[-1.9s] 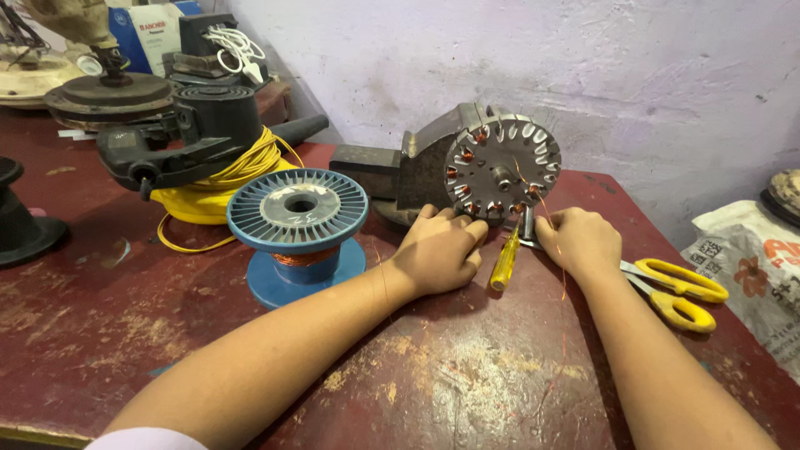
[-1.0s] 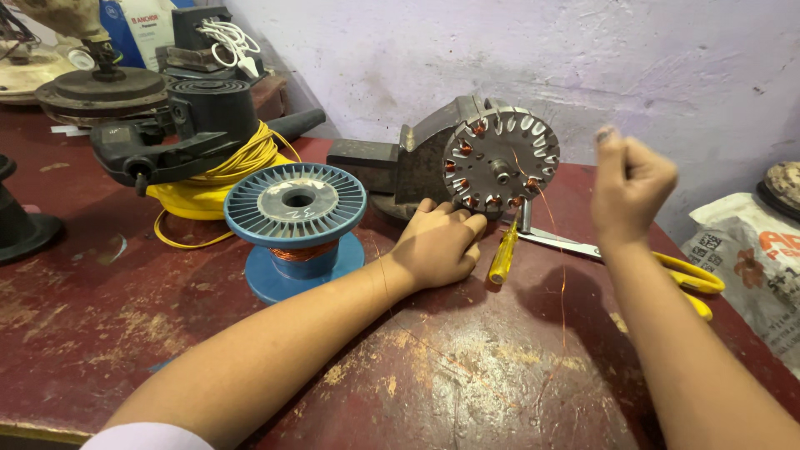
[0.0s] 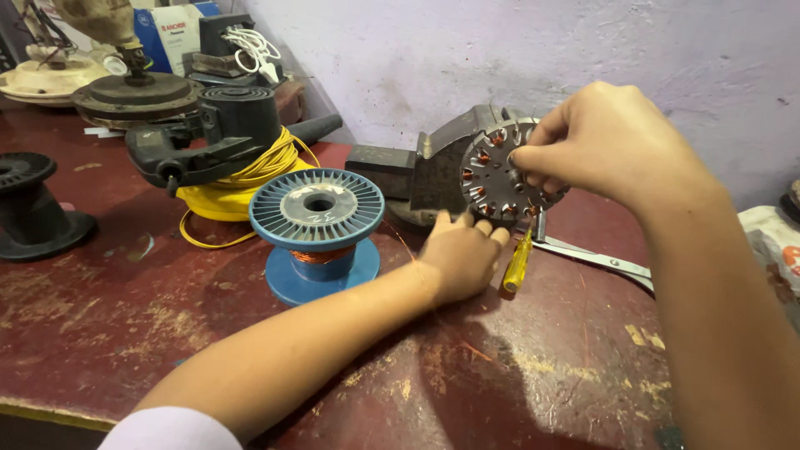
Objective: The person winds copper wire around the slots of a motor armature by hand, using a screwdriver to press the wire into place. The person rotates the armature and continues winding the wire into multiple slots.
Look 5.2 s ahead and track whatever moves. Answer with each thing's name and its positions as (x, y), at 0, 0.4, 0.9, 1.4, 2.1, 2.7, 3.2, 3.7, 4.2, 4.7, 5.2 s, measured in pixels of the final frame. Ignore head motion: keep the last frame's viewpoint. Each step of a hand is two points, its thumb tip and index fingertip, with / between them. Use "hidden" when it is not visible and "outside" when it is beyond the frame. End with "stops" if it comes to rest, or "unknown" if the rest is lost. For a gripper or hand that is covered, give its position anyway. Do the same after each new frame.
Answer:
thin copper wire strand: (525, 169) (531, 155) (554, 130) (549, 127) (535, 123) (522, 119) (554, 139) (556, 160) (548, 152) (552, 136) (550, 122)
yellow-handled screwdriver: (519, 260) (535, 269) stops
left hand: (492, 263)/(493, 243) (515, 434)/(504, 415) (507, 121)/(494, 97) (507, 141)/(515, 128) (513, 144)/(517, 129) (511, 142)/(509, 135) (514, 144)/(513, 133) (535, 162)/(545, 146) (522, 148)/(522, 141) (529, 117)/(536, 121) (530, 133)/(534, 131)
right hand: (528, 160)/(541, 165) (549, 163)/(553, 174) (569, 132)/(570, 139) (576, 122)/(579, 116) (557, 115)/(559, 104) (536, 120)/(544, 121) (573, 150)/(579, 144) (586, 161)/(578, 162) (574, 157)/(570, 159) (574, 145)/(576, 140) (577, 112)/(569, 109)

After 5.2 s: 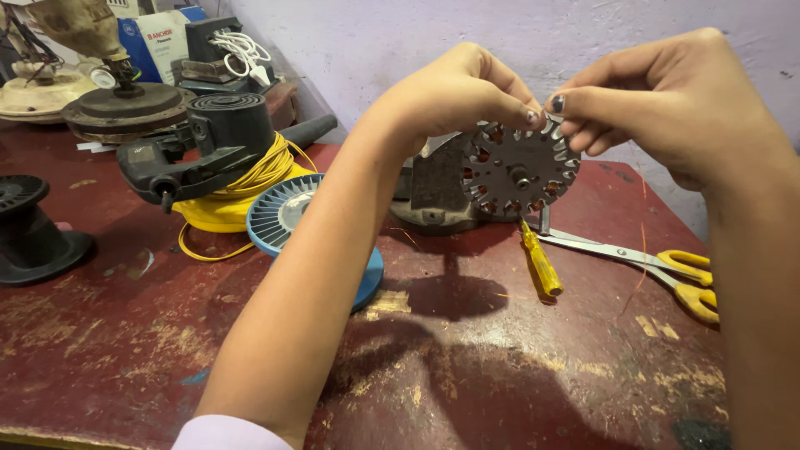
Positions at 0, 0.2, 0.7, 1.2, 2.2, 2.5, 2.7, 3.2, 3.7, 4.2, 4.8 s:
thin copper wire strand: (548, 110) (539, 116) (547, 111) (548, 119) (543, 163) (567, 167) (568, 157) (563, 145) (543, 134) (569, 127) (549, 107)
left hand: (528, 122)/(532, 119) (531, 134)/(537, 131) (527, 113)/(536, 125) (526, 98)/(545, 103) (519, 129)/(515, 116) (518, 138)/(525, 107) (529, 139)/(538, 123) (525, 141)/(536, 116) (524, 136)/(538, 117) (529, 135)/(541, 116) (525, 139)/(537, 100)
right hand: (575, 98)/(566, 95) (559, 111)/(554, 108) (560, 109)/(558, 98) (558, 123)/(560, 105) (568, 172)/(567, 158) (590, 171)/(590, 157) (593, 166)/(591, 152) (581, 158)/(591, 130) (553, 142)/(562, 132) (597, 129)/(597, 112) (567, 103)/(565, 85)

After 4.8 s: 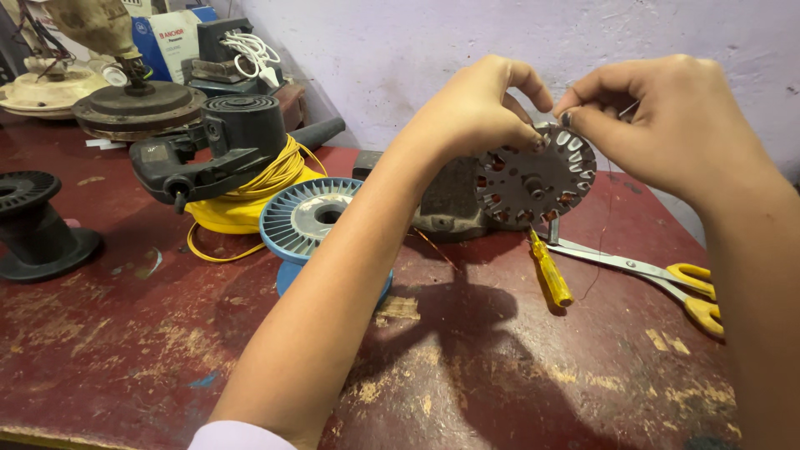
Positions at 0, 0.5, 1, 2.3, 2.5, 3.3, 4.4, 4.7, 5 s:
thin copper wire strand: (556, 116) (549, 114) (530, 118) (537, 120) (530, 114) (525, 112) (538, 130) (543, 147) (547, 157)
left hand: (532, 147)/(544, 108) (532, 147)/(544, 106) (515, 167)/(530, 88) (505, 120)/(521, 98) (511, 111)/(526, 94) (508, 106)/(517, 92) (519, 130)/(550, 106) (519, 129)/(551, 100) (517, 130)/(553, 109)
right hand: (575, 112)/(573, 94) (568, 110)/(568, 99) (536, 120)/(538, 129) (552, 128)/(548, 137) (535, 125)/(539, 126) (535, 113)/(537, 113) (558, 132)/(573, 109) (568, 152)/(567, 140) (577, 164)/(571, 152)

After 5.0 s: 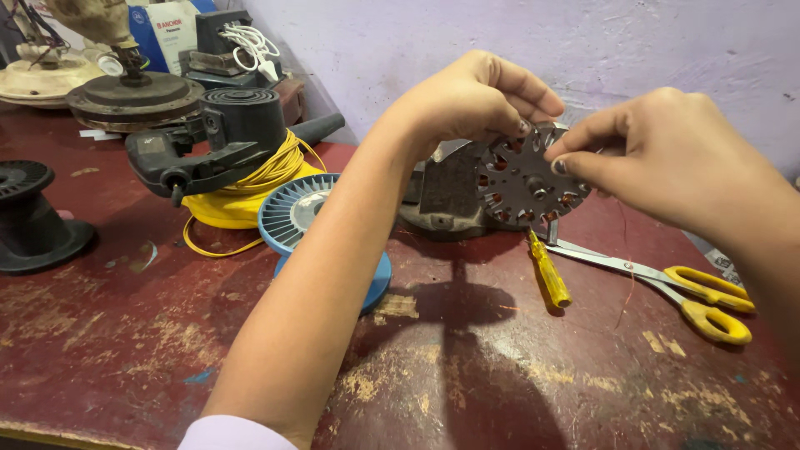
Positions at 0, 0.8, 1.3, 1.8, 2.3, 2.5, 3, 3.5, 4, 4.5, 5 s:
thin copper wire strand: (546, 157) (538, 152) (544, 166) (556, 171) (585, 149) (586, 137) (575, 131) (573, 135) (559, 119) (556, 118) (536, 121)
left hand: (516, 130)/(553, 110) (524, 130)/(553, 114) (520, 131)/(554, 117) (520, 132)/(544, 133) (522, 136)/(543, 132) (523, 138)/(544, 134) (529, 137)/(550, 134) (535, 152)/(535, 133) (533, 148)/(535, 132) (536, 155)/(531, 133) (527, 157)/(524, 82)
right hand: (575, 166)/(569, 153) (569, 153)/(557, 146) (565, 179)/(558, 166) (581, 175)/(570, 164) (604, 152)/(605, 140) (608, 137)/(613, 126) (596, 137)/(601, 119) (599, 140)/(598, 128) (582, 121)/(584, 105) (576, 116)/(575, 116) (549, 126)/(557, 134)

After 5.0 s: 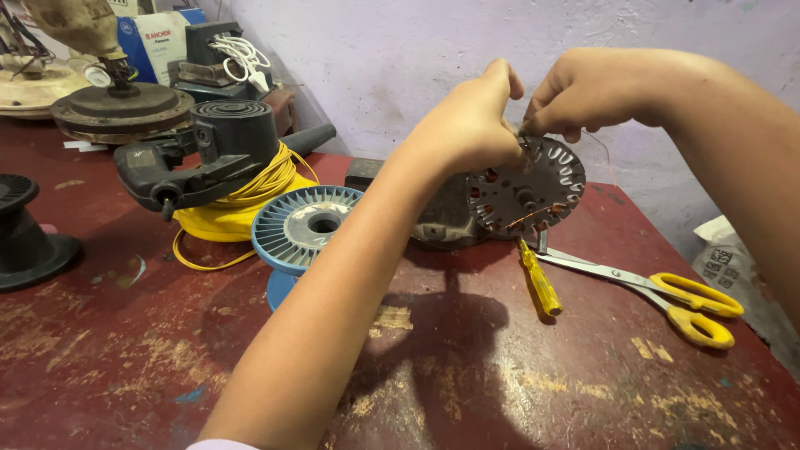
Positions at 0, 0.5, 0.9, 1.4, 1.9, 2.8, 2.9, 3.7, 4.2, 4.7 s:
thin copper wire strand: (524, 131) (516, 133) (521, 131) (526, 129) (530, 136) (545, 170) (550, 169) (565, 165) (560, 169) (556, 169)
left hand: (515, 166)/(511, 94) (484, 186)/(498, 133) (487, 203)/(493, 174) (485, 193)/(493, 172) (490, 186)/(495, 171) (514, 166)/(535, 135) (523, 165)/(533, 137) (527, 151)/(530, 134) (512, 157)/(529, 138) (505, 155)/(522, 144)
right hand: (536, 135)/(544, 143) (527, 136)/(542, 137) (532, 129)/(547, 132) (546, 119)/(541, 136) (552, 130)/(539, 120) (568, 169)/(565, 162) (572, 169)/(566, 162) (585, 168)/(588, 156) (582, 171)/(588, 160) (578, 172)/(580, 161)

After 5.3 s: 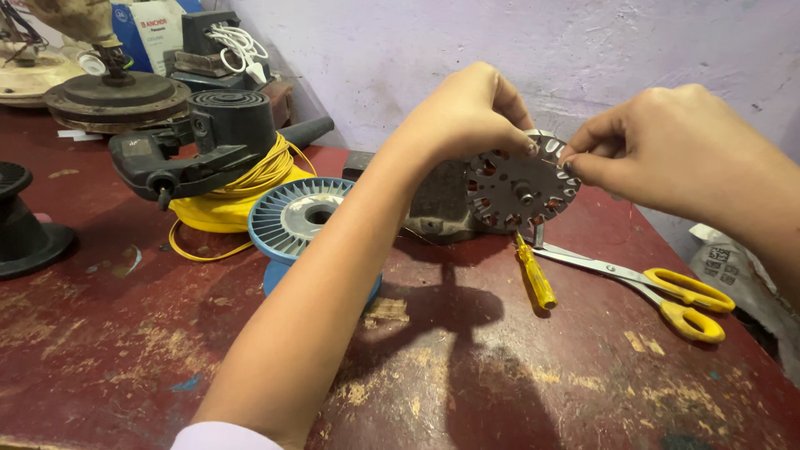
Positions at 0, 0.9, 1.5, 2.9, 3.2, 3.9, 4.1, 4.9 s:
thin copper wire strand: (556, 162) (552, 131) (543, 126) (513, 121) (510, 121) (513, 125) (515, 125) (519, 128)
left hand: (523, 150)/(524, 133) (523, 150)/(524, 136) (526, 149)/(518, 101) (521, 154)/(515, 84) (517, 151)/(517, 95) (515, 156)/(512, 55) (513, 158)/(507, 55) (503, 149)/(516, 62)
right hand: (579, 165)/(581, 151) (571, 130)/(571, 115) (563, 124)/(563, 110) (535, 118)/(531, 117) (532, 117)/(537, 118) (538, 117)/(529, 128) (535, 120)/(529, 126) (538, 125)/(532, 117)

